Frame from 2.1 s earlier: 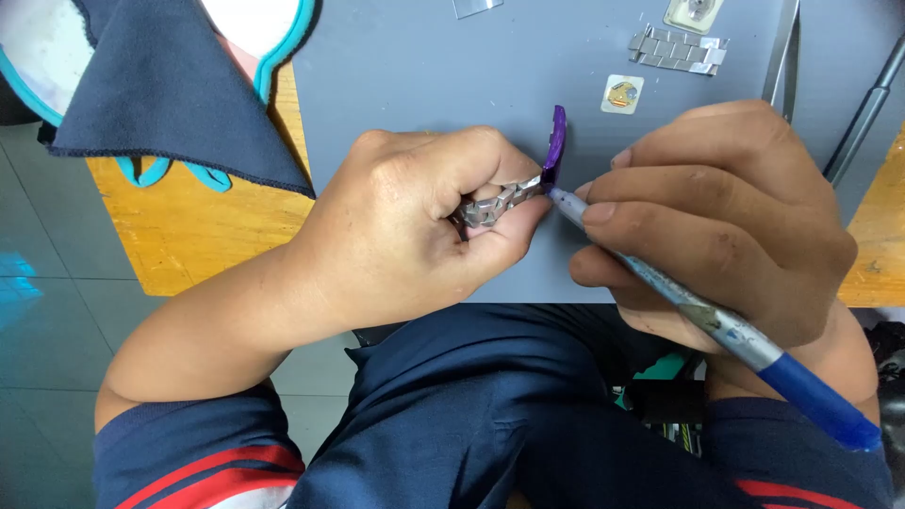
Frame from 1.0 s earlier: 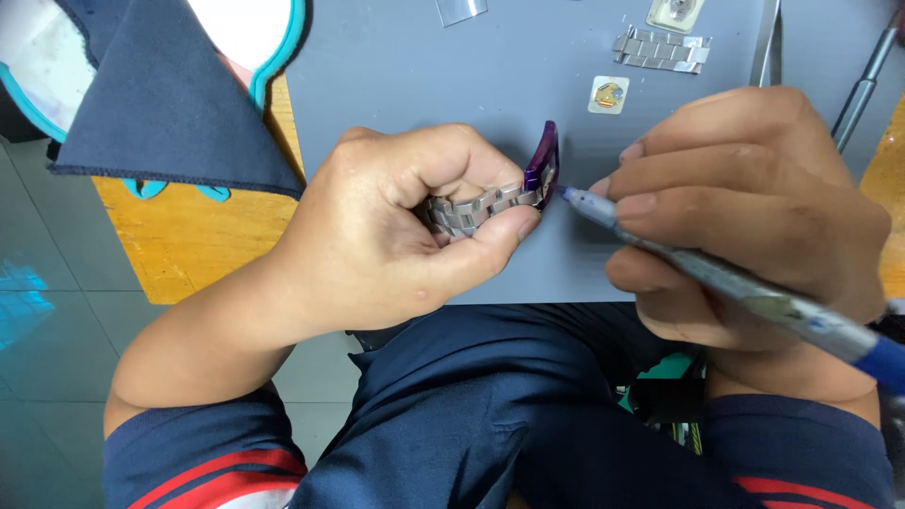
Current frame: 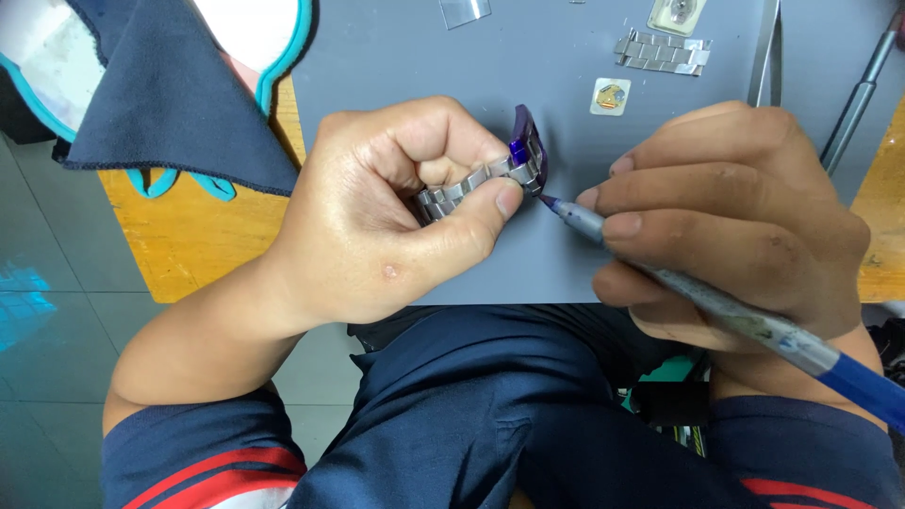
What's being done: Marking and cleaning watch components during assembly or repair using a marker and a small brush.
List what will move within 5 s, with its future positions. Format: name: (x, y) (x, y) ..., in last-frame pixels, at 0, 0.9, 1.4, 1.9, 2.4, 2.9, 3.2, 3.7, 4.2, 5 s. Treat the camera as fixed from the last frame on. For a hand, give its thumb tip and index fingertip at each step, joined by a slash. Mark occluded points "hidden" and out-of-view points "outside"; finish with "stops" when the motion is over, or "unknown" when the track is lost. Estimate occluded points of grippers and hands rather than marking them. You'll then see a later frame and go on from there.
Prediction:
blue and silver marker: (728, 311) (722, 307) (719, 304) (716, 304) (713, 303) stops

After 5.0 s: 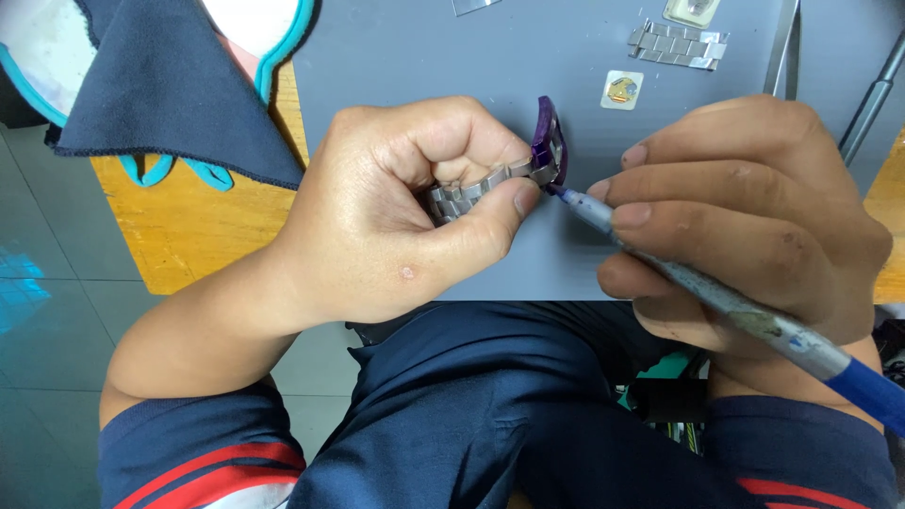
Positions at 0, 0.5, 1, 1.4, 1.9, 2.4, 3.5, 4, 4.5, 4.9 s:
purple watch case with metal band: (549, 144) (547, 140) (548, 140) (555, 135) (556, 132) (555, 130) (580, 112) (572, 116) stops
blue and silver marker: (734, 308) (730, 304) (729, 307) (728, 313) (728, 310) (762, 283) (857, 288) (805, 285) (795, 286) (795, 283)
left hand: (529, 187)/(514, 196) (530, 182)/(513, 189) (531, 183)/(514, 190) (527, 181)/(518, 192) (526, 180)/(524, 190) (536, 169)/(522, 186) (553, 163)/(555, 156) (547, 160)/(555, 150) stops
right hand: (608, 271)/(627, 223) (607, 271)/(624, 216) (608, 271)/(625, 218) (600, 264)/(622, 215) (598, 260)/(621, 216) (670, 274)/(680, 214) (681, 249)/(695, 197) (641, 240)/(647, 177) (638, 236)/(645, 183) (636, 240)/(649, 176)

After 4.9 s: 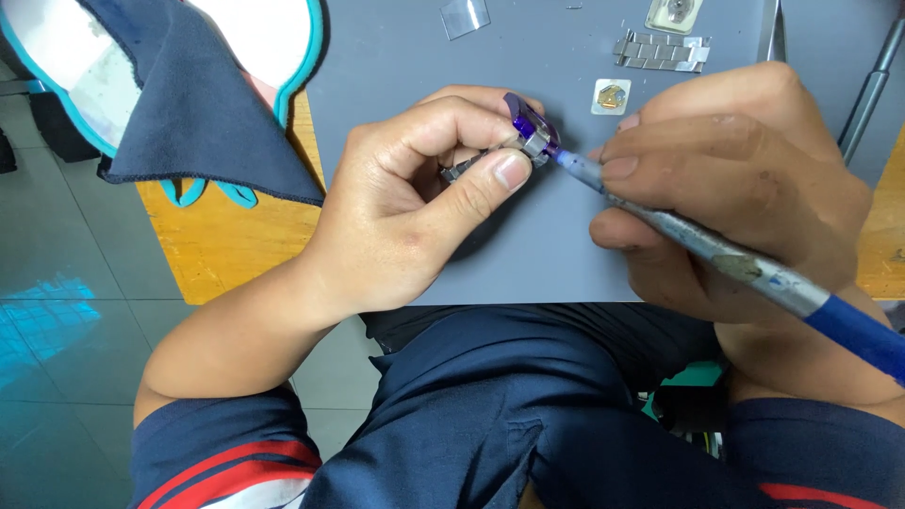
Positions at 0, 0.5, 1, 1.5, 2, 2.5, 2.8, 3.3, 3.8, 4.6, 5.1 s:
purple watch case with metal band: (532, 126) (531, 125) (529, 126) (530, 128) (535, 131) (535, 130) (535, 130) (533, 131) (535, 133) (562, 147) (554, 163)
blue and silver marker: (735, 263) (730, 268) (730, 271) (731, 268) (746, 255) (745, 250) (731, 260) (730, 263) (736, 267) outside (845, 152)
left hand: (517, 170)/(529, 156) (514, 164)/(525, 160) (514, 170)/(526, 156) (515, 171)/(522, 160) (515, 173)/(523, 162) (513, 174)/(526, 161) (514, 176)/(527, 163) (513, 175)/(526, 161) (514, 177)/(523, 168) (503, 179)/(520, 180) (482, 187)/(500, 193)
right hand: (595, 231)/(605, 174) (595, 225)/(604, 182) (602, 226)/(607, 188) (612, 229)/(623, 184) (636, 230)/(644, 182) (632, 225)/(641, 178) (620, 236)/(631, 191) (619, 236)/(627, 186) (626, 244)/(632, 193) (808, 234)/(819, 164) (690, 182)/(760, 91)

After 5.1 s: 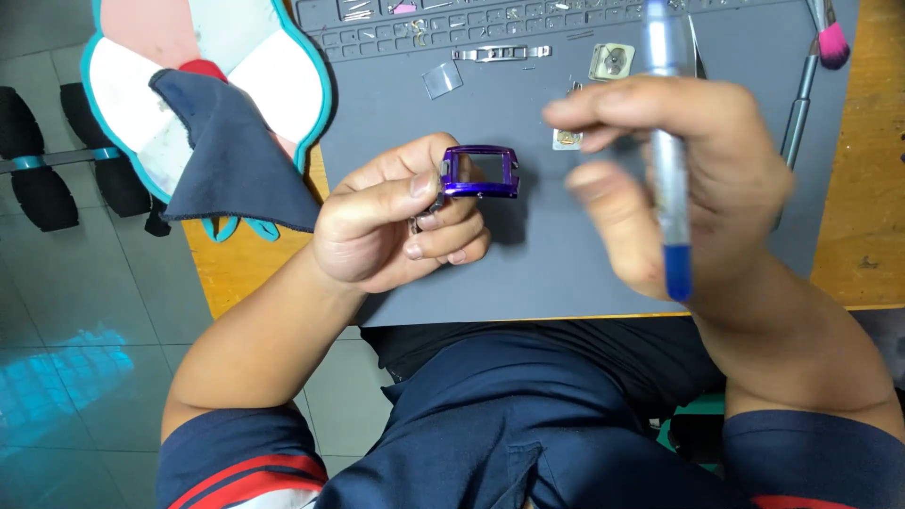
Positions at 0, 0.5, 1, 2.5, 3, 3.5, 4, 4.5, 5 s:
purple watch case with metal band: (479, 171) (496, 188) (512, 202) (489, 223) stops
blue and silver marker: (667, 148) (634, 163) (635, 176) (654, 267) (650, 260) (651, 262) (645, 272) stops
left hand: (430, 191)/(443, 194) (451, 201)/(478, 209) (465, 204)/(513, 214) (502, 226)/(497, 198) (496, 210)/(489, 199) stops
right hand: (575, 178)/(607, 113) (538, 217)/(584, 133) (537, 212)/(576, 162) (575, 274)/(551, 228) (581, 267)/(559, 216) (583, 265)/(562, 216) (573, 281)/(553, 230) (566, 286)/(553, 235) (577, 281)/(559, 235)

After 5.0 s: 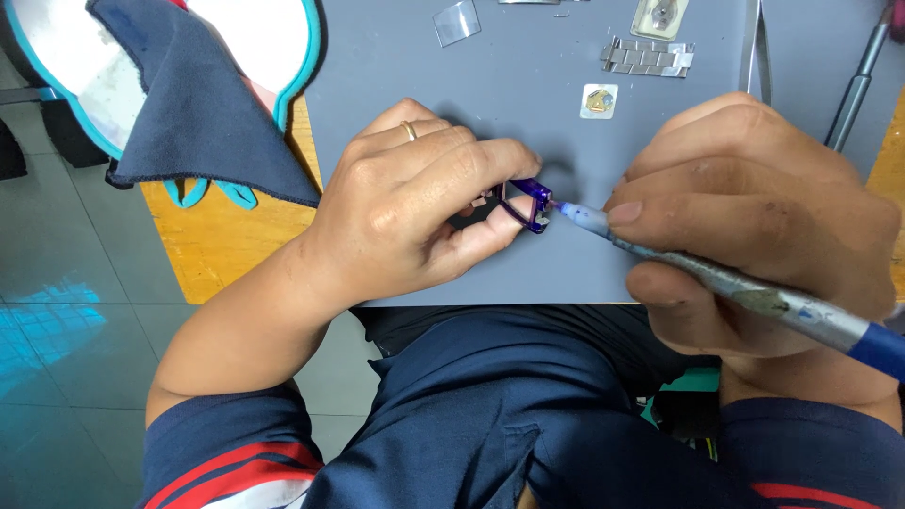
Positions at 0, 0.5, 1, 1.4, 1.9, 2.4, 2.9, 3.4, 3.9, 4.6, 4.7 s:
purple watch case with metal band: (523, 204) (523, 205) (525, 211) (529, 218) (526, 224) (531, 232) (530, 235) (528, 233) (528, 234) (531, 198) (531, 198)
blue and silver marker: (738, 287) (747, 286) (746, 293) (752, 299) (752, 305) (751, 310) (748, 314) (745, 316) (744, 310) (736, 293) (735, 295)
left hand: (533, 188)/(524, 171) (531, 189)/(528, 174) (532, 192)/(533, 171) (530, 194)/(539, 177) (532, 202)/(538, 180) (541, 213)/(545, 186) (537, 212)/(546, 193) (537, 211)/(543, 188) (536, 209)/(544, 190) (517, 183)/(526, 153) (517, 183)/(526, 153)
right hand: (640, 289)/(615, 227) (674, 300)/(640, 221) (656, 305)/(626, 230) (668, 308)/(632, 239) (671, 326)/(632, 249) (665, 327)/(630, 251) (668, 330)/(642, 258) (659, 324)/(638, 259) (663, 330)/(634, 253) (660, 298)/(629, 224) (662, 304)/(623, 230)

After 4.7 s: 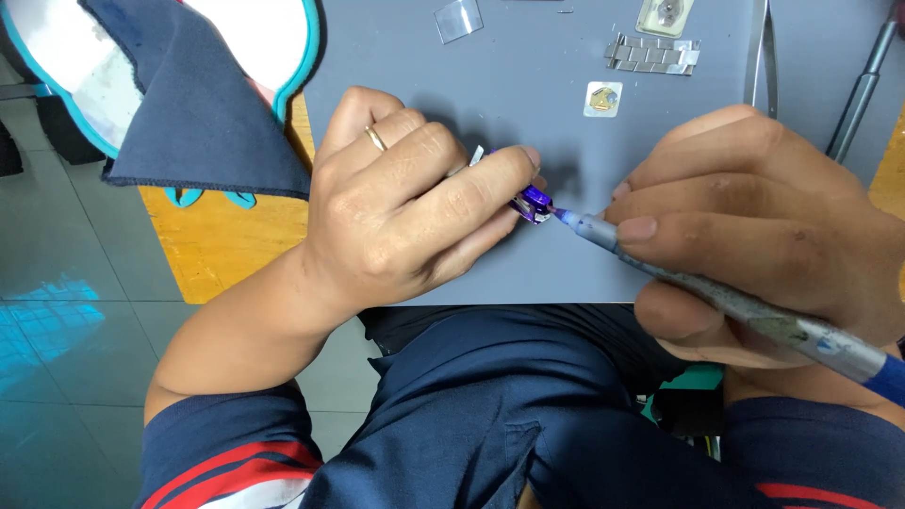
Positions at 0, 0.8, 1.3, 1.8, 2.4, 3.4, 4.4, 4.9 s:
blue and silver marker: (735, 304) (726, 308) (724, 310) (726, 313) (726, 310) (722, 311) stops
right hand: (661, 312)/(622, 235) (650, 309)/(619, 234) (644, 308)/(616, 235) (641, 312)/(623, 239) (644, 321)/(622, 239) (632, 316)/(617, 236) stops

